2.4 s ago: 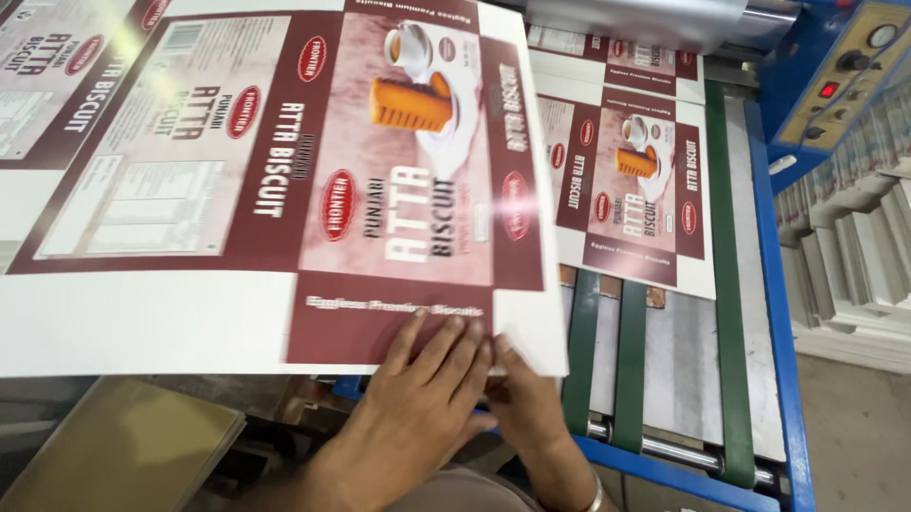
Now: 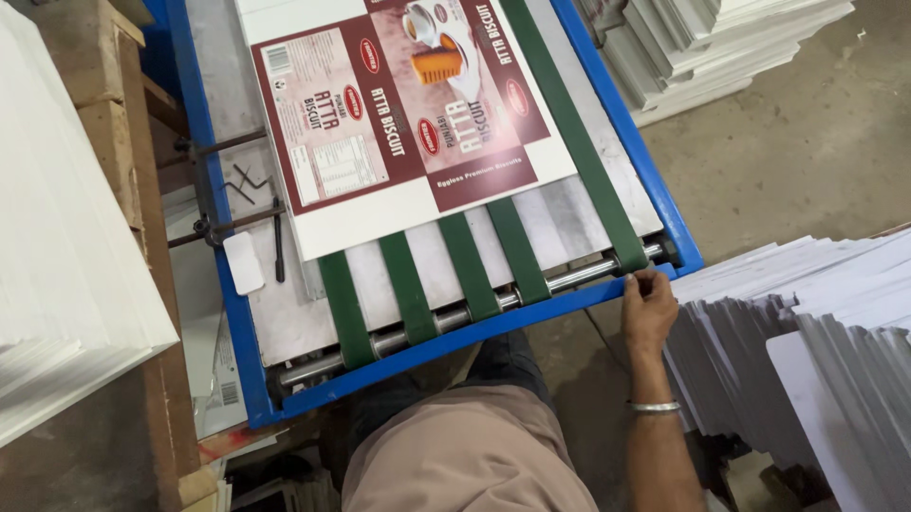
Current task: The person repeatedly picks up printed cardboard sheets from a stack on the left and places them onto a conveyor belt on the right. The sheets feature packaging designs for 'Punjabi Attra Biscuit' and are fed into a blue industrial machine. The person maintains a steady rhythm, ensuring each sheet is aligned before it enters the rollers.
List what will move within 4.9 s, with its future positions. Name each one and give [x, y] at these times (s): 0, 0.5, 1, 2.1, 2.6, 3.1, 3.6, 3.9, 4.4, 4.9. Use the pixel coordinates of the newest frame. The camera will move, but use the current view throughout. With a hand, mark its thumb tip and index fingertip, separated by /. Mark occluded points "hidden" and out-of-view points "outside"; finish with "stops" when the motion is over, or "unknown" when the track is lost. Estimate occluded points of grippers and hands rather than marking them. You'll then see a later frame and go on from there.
printed biscuit carton sheet: hidden hidden outside outside outside outside [69, 125] outside outside outside
right hand: [630, 275]/[638, 276] [624, 265]/[630, 267] [517, 269]/[517, 262] [580, 184]/[589, 179] [572, 143]/[588, 129] [555, 108]/[566, 100] [430, 175]/[432, 155] [539, 141]/[549, 126] [502, 41]/[510, 37] [503, 77]/[499, 83]

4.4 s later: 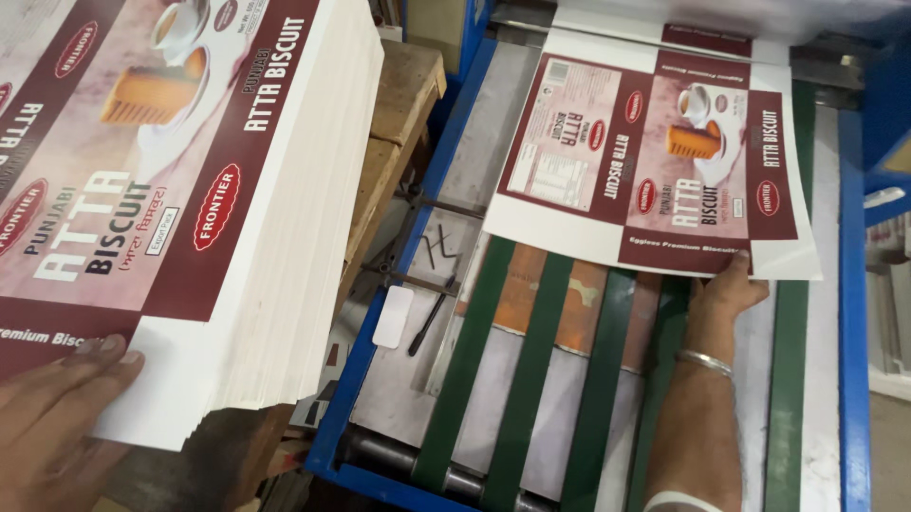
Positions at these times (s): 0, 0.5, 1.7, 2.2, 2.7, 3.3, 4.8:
printed biscuit carton sheet: [652, 154] [632, 154] [632, 154] [632, 154] [632, 154] hidden hidden
printed biscuit carton sheet: [121, 178] [122, 183] [611, 336] [600, 286] stops
printed biscuit carton sheet: hidden hidden [102, 186] [101, 203] [182, 216] [555, 245] [610, 257]
printed biscuit carton sheet: hidden hidden hidden hidden hidden [27, 241] [164, 201]
left hand: [137, 424]/[129, 357] [117, 427]/[136, 347] [141, 407]/[145, 363] [159, 432]/[157, 371] [301, 437]/[309, 389] [202, 440]/[164, 376] [149, 388]/[135, 360]
right hand: [741, 251]/[751, 247] [719, 280]/[708, 279] [747, 432]/[772, 442] [682, 372]/[672, 361] [525, 461]/[505, 406] [722, 426]/[737, 415] [658, 479]/[653, 462]

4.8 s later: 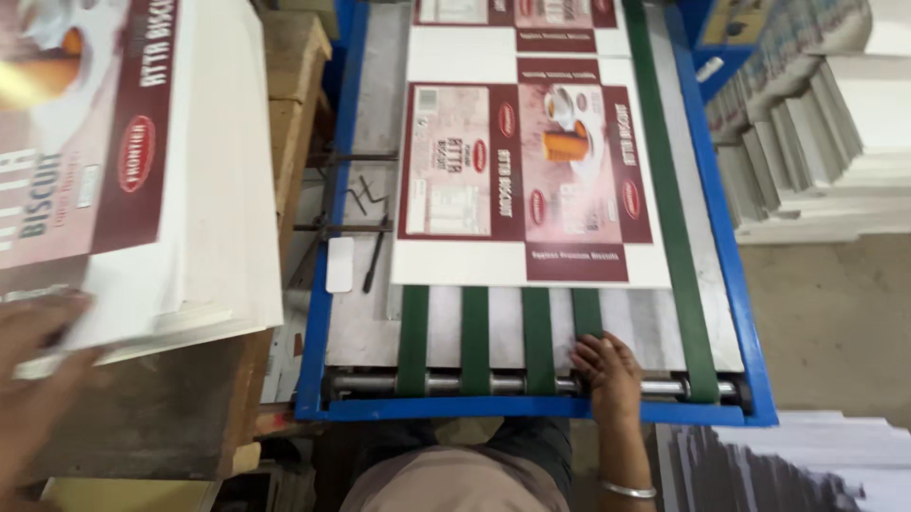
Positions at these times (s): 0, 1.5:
printed biscuit carton sheet: [78, 156] [548, 233]
left hand: [116, 341]/[94, 313] [163, 318]/[114, 273]
right hand: [611, 340]/[606, 330] [677, 332]/[682, 330]

